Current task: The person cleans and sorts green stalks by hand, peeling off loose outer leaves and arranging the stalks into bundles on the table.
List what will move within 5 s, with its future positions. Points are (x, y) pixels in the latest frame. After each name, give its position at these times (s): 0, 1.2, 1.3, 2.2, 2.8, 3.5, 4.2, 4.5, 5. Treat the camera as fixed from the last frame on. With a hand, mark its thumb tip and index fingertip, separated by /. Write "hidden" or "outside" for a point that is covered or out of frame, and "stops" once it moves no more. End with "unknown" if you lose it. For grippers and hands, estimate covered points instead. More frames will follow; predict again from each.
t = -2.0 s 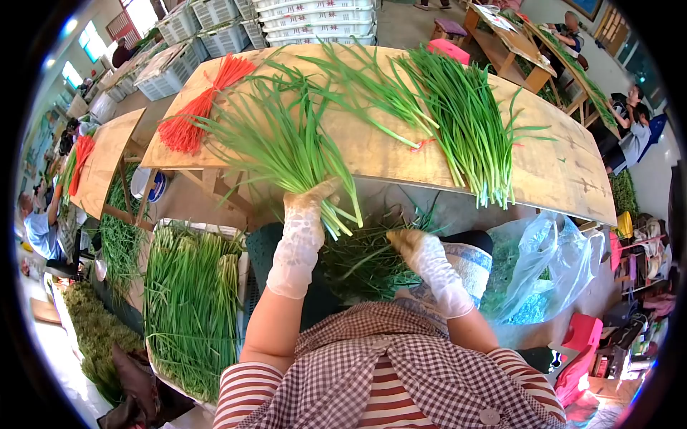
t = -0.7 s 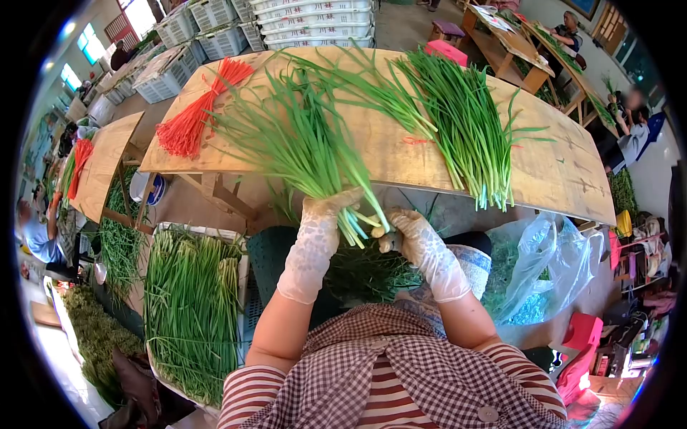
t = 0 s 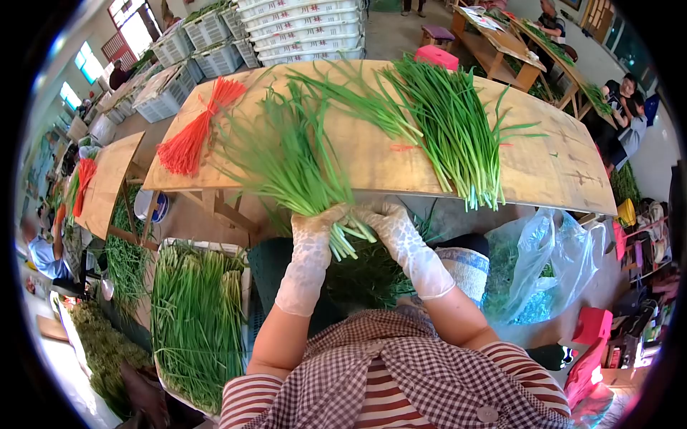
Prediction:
bunch of trimmed green stalks: (301, 174) (290, 142) (287, 148) (294, 166) (288, 157) (318, 159) (278, 104) (290, 140) (306, 160)
few loose green stalks: (376, 109) (337, 101) (341, 124) hidden hidden hidden hidden hidden hidden
single green stalk: hidden (374, 90) (374, 90) (372, 131) (363, 159) (352, 175) hidden hidden hidden
single green stalk: hidden hidden hidden hidden (359, 106) (359, 106) (359, 106) (362, 111) (334, 169)
left hand: (345, 205)/(337, 196) (315, 176)/(318, 165) (318, 181)/(319, 169) (333, 193)/(337, 183) (318, 183)/(320, 179) (351, 200)/(347, 190) (305, 135)/(313, 131) (320, 162)/(325, 161) (347, 188)/(349, 187)
right hand: (360, 208)/(357, 215) (349, 138)/(353, 144) (352, 163)/(346, 172) (398, 191)/(385, 182) (380, 226)/(387, 221) (363, 226)/(373, 219) (378, 232)/(382, 220) (398, 141)/(403, 143) (364, 219)/(367, 212)

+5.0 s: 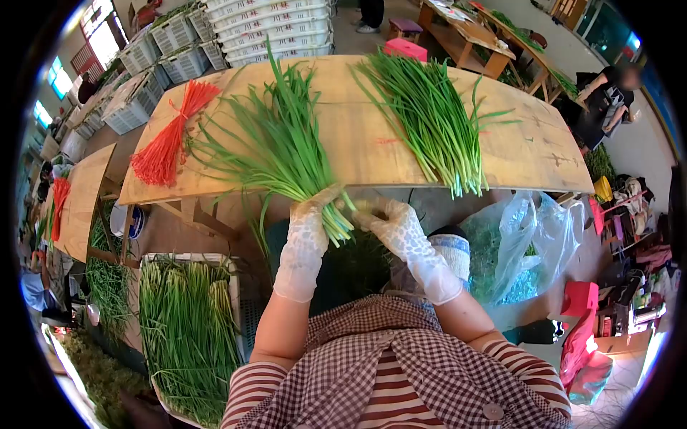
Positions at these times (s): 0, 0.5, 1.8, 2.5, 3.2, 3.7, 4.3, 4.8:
bunch of trimmed green stalks: (292, 159) (290, 158) (311, 163) (317, 162) (325, 153) (322, 150) (318, 142) (320, 150)
single green stalk: (325, 166) (334, 185) (357, 207) hidden hidden hidden hidden hidden
left hand: (336, 185)/(337, 184) (334, 184)/(328, 178) (352, 195)/(340, 185) (357, 189)/(362, 185) (366, 177)/(368, 174) (356, 181)/(362, 174) (363, 176)/(365, 174) (374, 182)/(383, 181)
right hand: (357, 215)/(358, 208) (379, 237)/(379, 234) (388, 257)/(385, 258) (381, 218)/(378, 213) (376, 215)/(382, 196) (370, 209)/(381, 189) (375, 225)/(381, 199) (382, 209)/(401, 174)

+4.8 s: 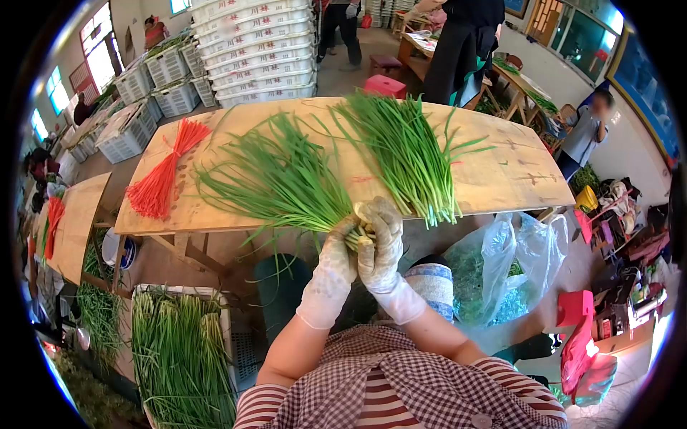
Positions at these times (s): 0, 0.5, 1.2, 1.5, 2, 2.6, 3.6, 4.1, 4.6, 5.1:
bunch of trimmed green stalks: (301, 191) (299, 203) (308, 215) (294, 220) (323, 291) outside (286, 217) (285, 218) (283, 216) (277, 212)
left hand: (350, 218)/(359, 216) (345, 233)/(358, 224) (357, 237)/(361, 229) (346, 243)/(354, 234) (236, 244)/(238, 236) (236, 213)/(211, 197) (330, 266)/(330, 254) (326, 278)/(323, 266) (325, 281)/(323, 269) (318, 281)/(314, 272)
right hand: (354, 240)/(371, 209) (359, 267)/(367, 219) (388, 231)/(385, 217) (343, 277)/(359, 213) (411, 331)/(400, 307) outside (336, 278)/(334, 248) (218, 125)/(219, 114) (226, 104)/(230, 108) (508, 242)/(488, 210)

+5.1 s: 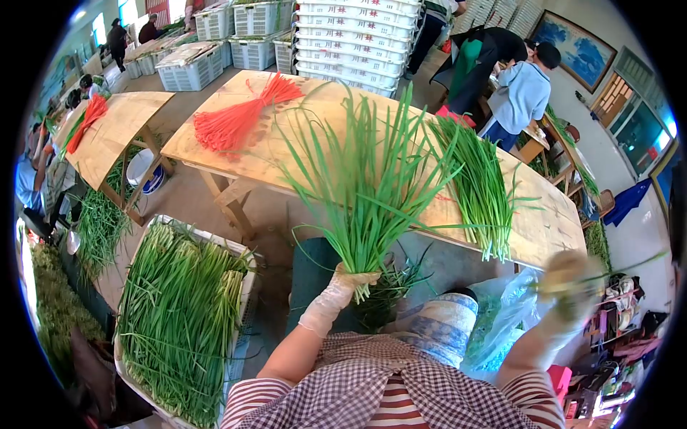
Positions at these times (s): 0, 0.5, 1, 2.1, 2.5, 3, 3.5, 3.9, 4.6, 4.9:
bunch of trimmed green stalks: (361, 198) (361, 195) (356, 204) (352, 206) (347, 210) (352, 203) (379, 215) (392, 197) (387, 197) (379, 200)
left hand: (377, 276)/(375, 266) (373, 276)/(372, 265) (373, 277)/(372, 267) (369, 273)/(368, 261) (364, 279)/(363, 264) (376, 246)/(380, 239) (399, 253)/(402, 246) (411, 229)/(413, 229) stops
right hand: (579, 278)/(571, 255) (383, 235)/(372, 216) (327, 83)/(334, 80) (414, 189)/(414, 172) (375, 144)/(379, 147) (459, 289)/(452, 277) (393, 287)/(407, 263) (409, 275)/(413, 267) (413, 269)/(419, 261) (416, 262)/(423, 248)

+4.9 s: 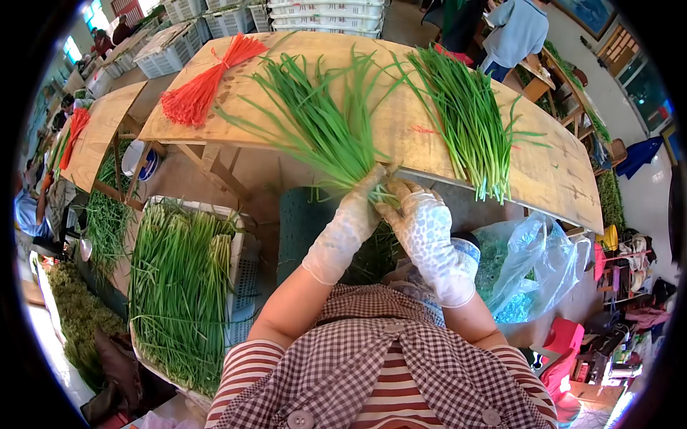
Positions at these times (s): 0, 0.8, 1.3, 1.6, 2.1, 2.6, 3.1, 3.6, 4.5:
bunch of trimmed green stalks: (338, 137) (339, 144) (423, 242) (408, 228) (409, 97) (306, 127) (337, 19) (358, 130) (471, 126)
left hand: (377, 168)/(387, 164) (353, 164)/(352, 157) (408, 254)/(410, 215) (395, 206)/(398, 202) (352, 295)/(361, 278) (284, 88)/(302, 66) (371, 20)/(360, 19) (397, 163)/(401, 162) (441, 136)/(434, 137)
right hand: (387, 203)/(395, 187) (382, 226)/(391, 212) (479, 273)/(479, 260) (469, 263)/(464, 240) (514, 142)/(498, 125) (381, 237)/(386, 196) (344, 126)/(363, 64) (405, 196)/(407, 168) (500, 137)/(509, 147)

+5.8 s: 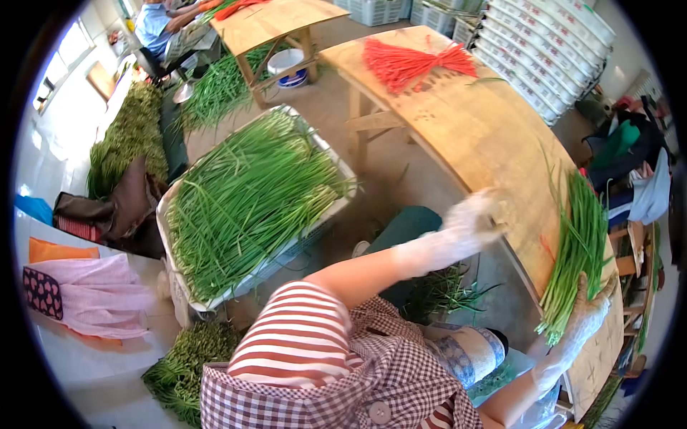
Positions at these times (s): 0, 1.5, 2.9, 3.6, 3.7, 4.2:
thick bunch of untrimmed green stalks: hidden (285, 205) (250, 176) (523, 79) (473, 141) (498, 209)
left hand: (501, 226)/(502, 193) (297, 225)/(285, 184) (246, 252)/(251, 246) (320, 225)/(326, 202) (362, 229)/(374, 220) (443, 236)/(497, 251)
right hand: (584, 275)/(608, 271) (305, 189)/(311, 181) (267, 190)/(274, 167) (547, 136)/(560, 117) (488, 198)/(499, 195) (491, 281)/(511, 295)

